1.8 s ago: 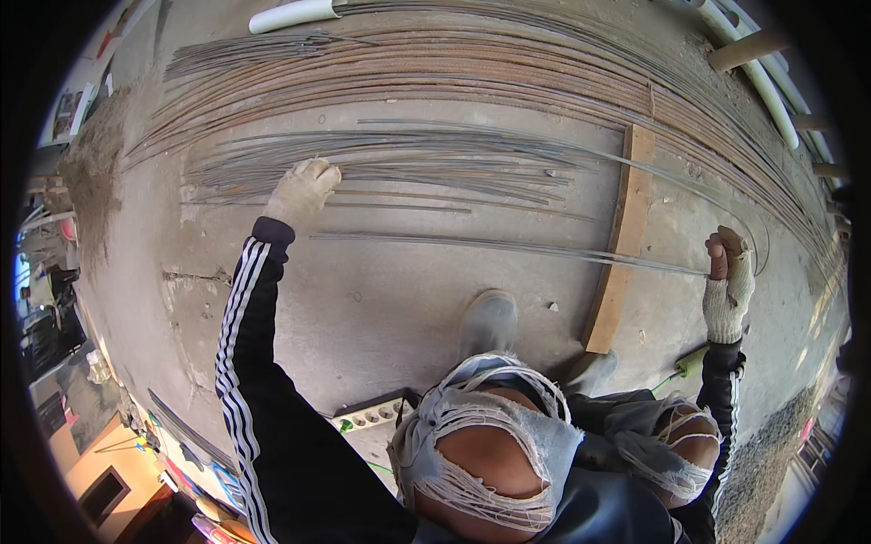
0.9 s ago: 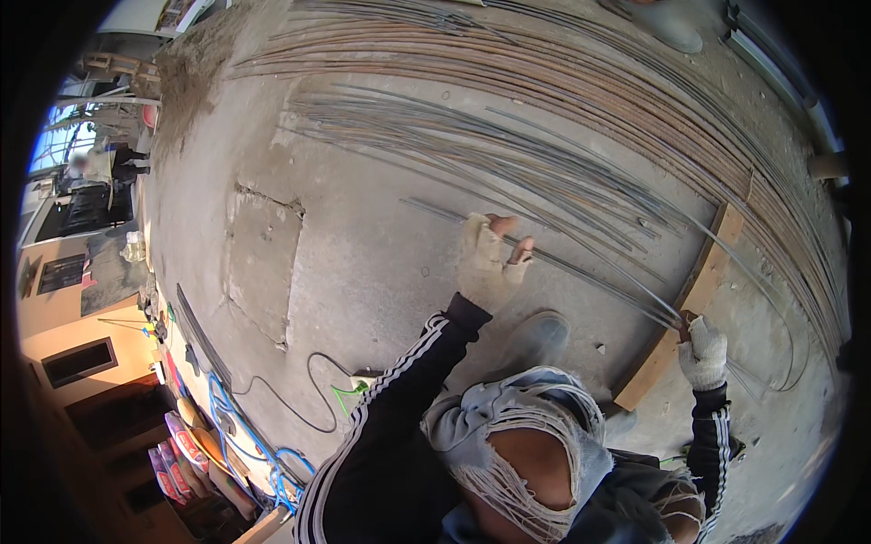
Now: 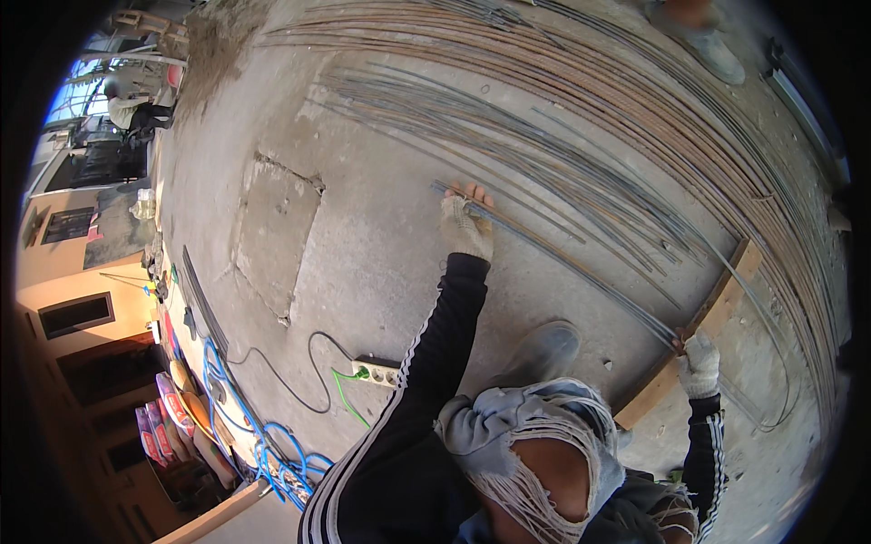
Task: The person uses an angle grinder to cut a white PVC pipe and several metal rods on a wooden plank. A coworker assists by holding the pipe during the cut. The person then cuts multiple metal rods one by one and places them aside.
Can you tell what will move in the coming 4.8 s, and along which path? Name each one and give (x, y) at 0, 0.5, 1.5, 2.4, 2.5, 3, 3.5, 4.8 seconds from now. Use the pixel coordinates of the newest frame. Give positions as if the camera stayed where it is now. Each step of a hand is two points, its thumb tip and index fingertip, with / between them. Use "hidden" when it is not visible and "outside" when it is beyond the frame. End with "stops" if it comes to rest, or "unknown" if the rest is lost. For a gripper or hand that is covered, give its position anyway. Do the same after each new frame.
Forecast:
long bent metal rods: (637, 311) (635, 310) (633, 313) (619, 311) (616, 308) (619, 311) (612, 305) (612, 298)
left hand: (444, 193)/(454, 180) (442, 194)/(457, 179) (445, 192)/(461, 188) (421, 172)/(420, 184) (421, 175)/(421, 184) (414, 170)/(413, 182) (426, 174)/(421, 180) (432, 172)/(433, 175)
right hand: (678, 344)/(680, 339) (678, 344)/(679, 337) (675, 355)/(677, 341) (646, 348)/(653, 335) (646, 347)/(654, 334) (647, 353)/(655, 335) (678, 423)/(683, 419) (721, 433)/(722, 438)

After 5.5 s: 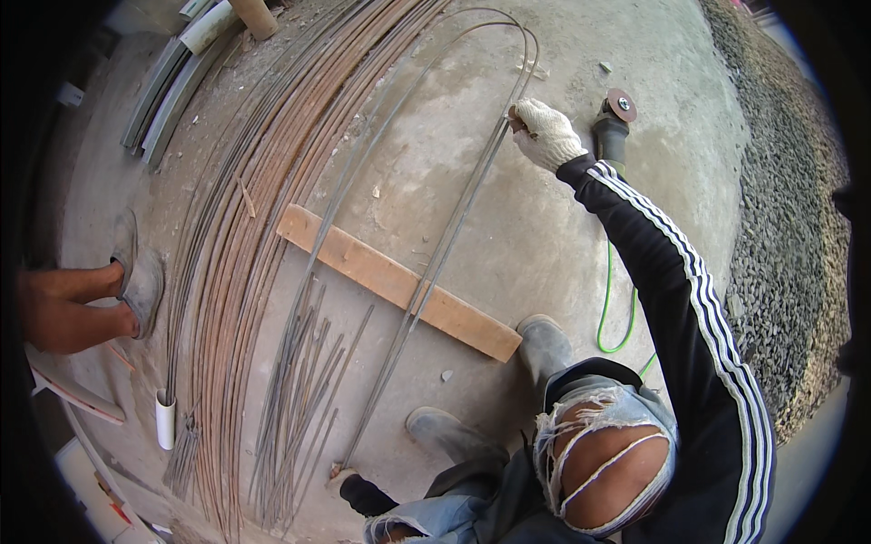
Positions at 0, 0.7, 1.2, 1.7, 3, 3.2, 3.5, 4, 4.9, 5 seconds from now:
long bent metal rods: (429, 279) (432, 275) (433, 277) (432, 277) (444, 268) (442, 269) (428, 271) (382, 339) (432, 277) (432, 277)
left hand: (334, 468)/(337, 468) (338, 466)/(342, 468) (333, 465)/(335, 463) (335, 467)/(337, 469) (334, 474)/(339, 465) (308, 478)/(315, 466) (216, 498)/(240, 494) outside (312, 396)/(327, 378) (311, 396)/(326, 378)
right hand: (519, 124)/(517, 118) (518, 116)/(512, 107) (521, 117)/(516, 111) (518, 112)/(513, 107) (462, 236)/(442, 227) (499, 211)/(496, 195) (600, 171)/(634, 165) (596, 159)/(625, 155) (563, 175)/(572, 161) (550, 188)/(556, 174)

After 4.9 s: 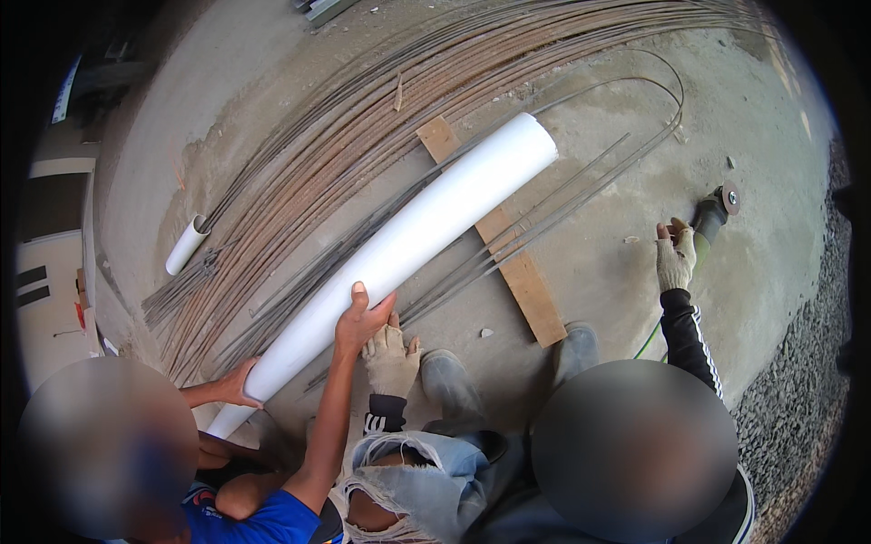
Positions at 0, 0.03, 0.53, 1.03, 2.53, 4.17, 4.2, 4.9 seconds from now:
long bent metal rods: (514, 248) (514, 248) (516, 248) (535, 244) (477, 1) (490, 81) stops
left hand: (350, 290)/(374, 280) (349, 289)/(374, 280) (331, 300)/(372, 287) (428, 333)/(421, 324) (422, 113)/(421, 92) (490, 328)/(495, 302) (502, 332)/(505, 306) (342, 298)/(326, 279)
right hand: (660, 226)/(672, 220) (646, 229)/(656, 222) (560, 194)/(543, 199) (622, 138)/(609, 153) outside (596, 222)/(596, 220) (595, 224)/(596, 221) (708, 231)/(726, 243)

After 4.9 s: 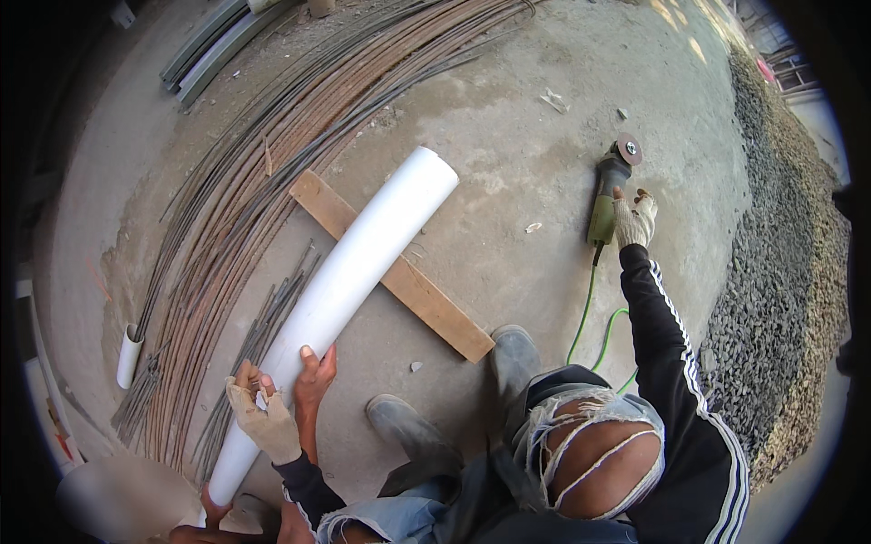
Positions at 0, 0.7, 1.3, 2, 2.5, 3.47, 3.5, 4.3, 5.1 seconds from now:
large white PVC pipe: (327, 302) (327, 302) (269, 385) (278, 376) (280, 370) (295, 356) stops
green angle grinder: (610, 192) (610, 192) (610, 192) (610, 192) (610, 192) (613, 197) (612, 202) (516, 257) (580, 255)
left hand: (268, 375)/(249, 362) (353, 382)/(344, 362) (294, 359)/(280, 343) (310, 336)/(299, 313) (307, 333)/(296, 310) (461, 366)/(445, 334) (476, 362)/(459, 327) (496, 231)/(500, 227) (525, 341)/(531, 289)
right hand: (614, 188)/(639, 193) (543, 232)/(539, 221) (360, 336)/(358, 325) (330, 334)/(321, 330) (460, 393)/(454, 385) (609, 216)/(612, 215) (608, 228)/(611, 224) (522, 254)/(487, 255) (567, 252)/(556, 251)

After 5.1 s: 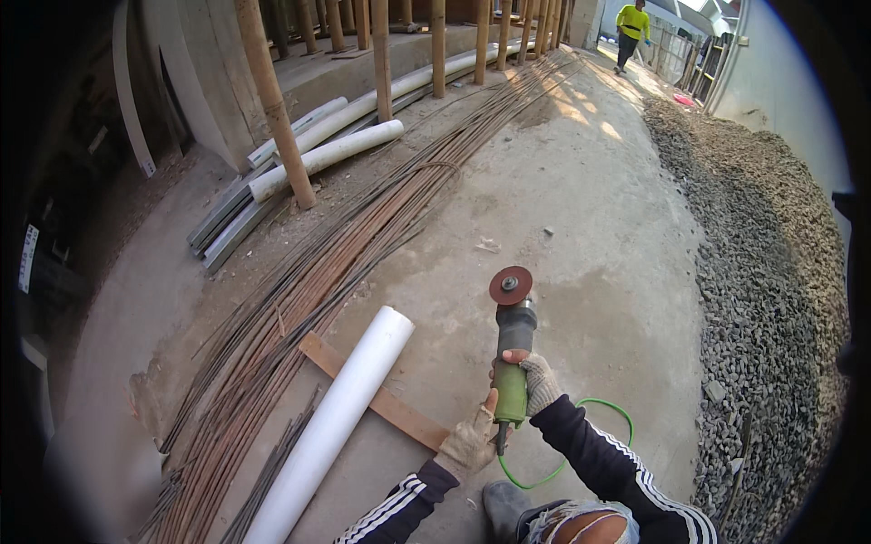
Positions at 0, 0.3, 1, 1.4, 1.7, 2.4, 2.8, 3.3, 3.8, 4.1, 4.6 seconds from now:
large white PVC pipe: (302, 469) (295, 472) (295, 451) (330, 423) (334, 426) (333, 429) stops
green angle grinder: (513, 351) (545, 347) (545, 353) (539, 348) (494, 343) (440, 352) (438, 351) (440, 351) stops
left hand: (498, 434)/(483, 388) (329, 486)/(279, 452) (311, 485)/(272, 451) (352, 443)/(316, 406) (354, 447)/(317, 412) (353, 451)/(317, 416) (353, 448)/(317, 415) stops
right hand: (507, 353)/(502, 357) (542, 355)/(538, 358) (540, 364)/(546, 357) (533, 368)/(540, 349) (496, 371)/(501, 338) (444, 377)/(448, 349) (442, 377)/(447, 346) (444, 377)/(448, 344) (448, 378)/(453, 343) stops

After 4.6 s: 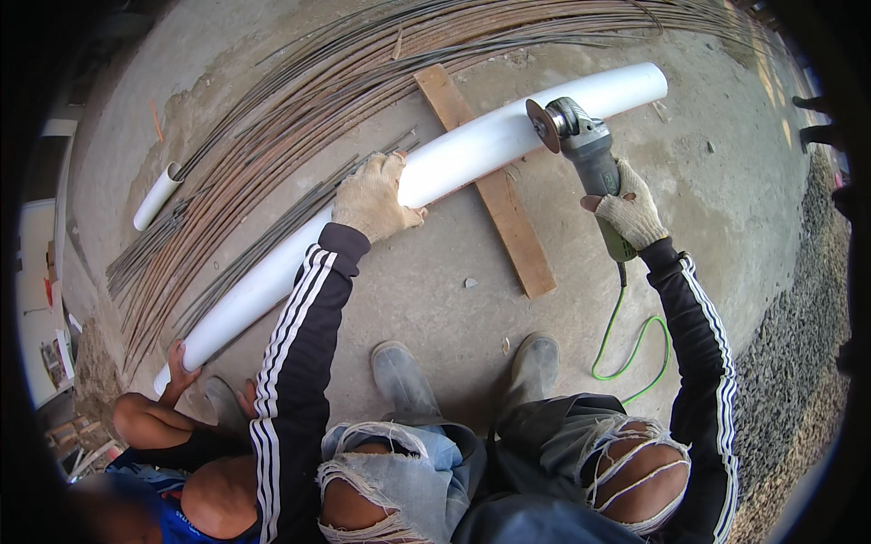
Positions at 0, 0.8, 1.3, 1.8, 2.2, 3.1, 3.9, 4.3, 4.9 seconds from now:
large white PVC pipe: (411, 181) (408, 175) stops
left hand: (418, 213)/(396, 157) (417, 211)/(391, 155) (413, 210)/(388, 157) (415, 205)/(392, 157) (407, 200)/(388, 137) (409, 207)/(393, 152) stops

